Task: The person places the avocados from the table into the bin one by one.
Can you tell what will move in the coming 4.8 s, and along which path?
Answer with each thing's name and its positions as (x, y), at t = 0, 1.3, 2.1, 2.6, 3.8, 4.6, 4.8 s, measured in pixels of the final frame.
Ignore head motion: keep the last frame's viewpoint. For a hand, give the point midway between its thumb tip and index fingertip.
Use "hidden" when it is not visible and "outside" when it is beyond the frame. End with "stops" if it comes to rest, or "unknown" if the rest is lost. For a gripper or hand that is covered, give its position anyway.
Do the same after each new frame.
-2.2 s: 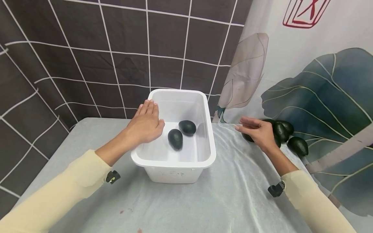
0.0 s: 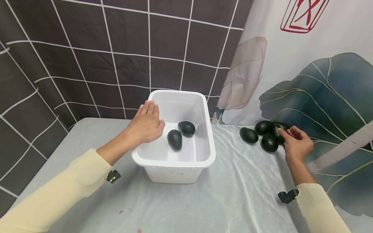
dark green avocado: (294, 146) (294, 146) (294, 146) (294, 145) (296, 141) (294, 133) (291, 131)
right hand: (289, 127) (304, 141) (303, 144) (300, 146) (302, 141) (301, 133) (299, 131)

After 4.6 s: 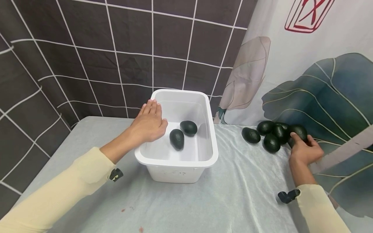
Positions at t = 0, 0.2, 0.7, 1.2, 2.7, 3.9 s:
dark green avocado: (297, 134) (294, 132) (288, 124) (284, 121) (261, 110) (245, 106)
right hand: (304, 134) (301, 131) (295, 123) (292, 119) (269, 110) (252, 106)

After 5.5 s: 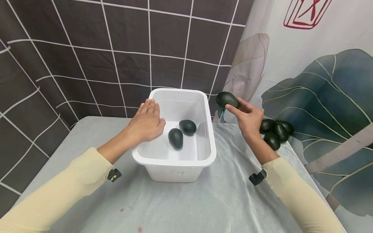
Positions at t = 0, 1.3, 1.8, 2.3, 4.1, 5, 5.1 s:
dark green avocado: (228, 101) (216, 94) (206, 98) (200, 104) (177, 141) stops
right hand: (236, 101) (223, 95) (214, 99) (208, 103) (216, 104) (222, 109) (223, 109)

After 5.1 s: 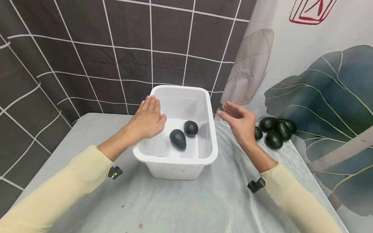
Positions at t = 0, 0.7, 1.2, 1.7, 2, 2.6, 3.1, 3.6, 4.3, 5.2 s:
right hand: (225, 107) (231, 109) (237, 111) (240, 112) (241, 113) (247, 117) (252, 117) (257, 119) (260, 120) (261, 123)

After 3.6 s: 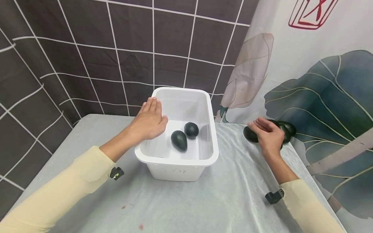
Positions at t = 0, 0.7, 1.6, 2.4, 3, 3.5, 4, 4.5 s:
dark green avocado: (251, 134) (251, 134) (251, 134) (251, 134) (253, 133) (253, 133) (253, 130) (254, 127)
right hand: (257, 121) (260, 122) (261, 125) (260, 131) (259, 134) (260, 133) (260, 130) (260, 128)

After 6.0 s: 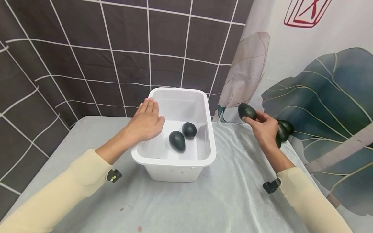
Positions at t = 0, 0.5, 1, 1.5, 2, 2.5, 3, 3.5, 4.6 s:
dark green avocado: (247, 113) (243, 108) (239, 104) (234, 100) (229, 97) (222, 93) (216, 90) (209, 89) (196, 91)
right hand: (253, 113) (249, 108) (244, 105) (240, 100) (234, 97) (228, 94) (222, 92) (215, 90) (201, 91)

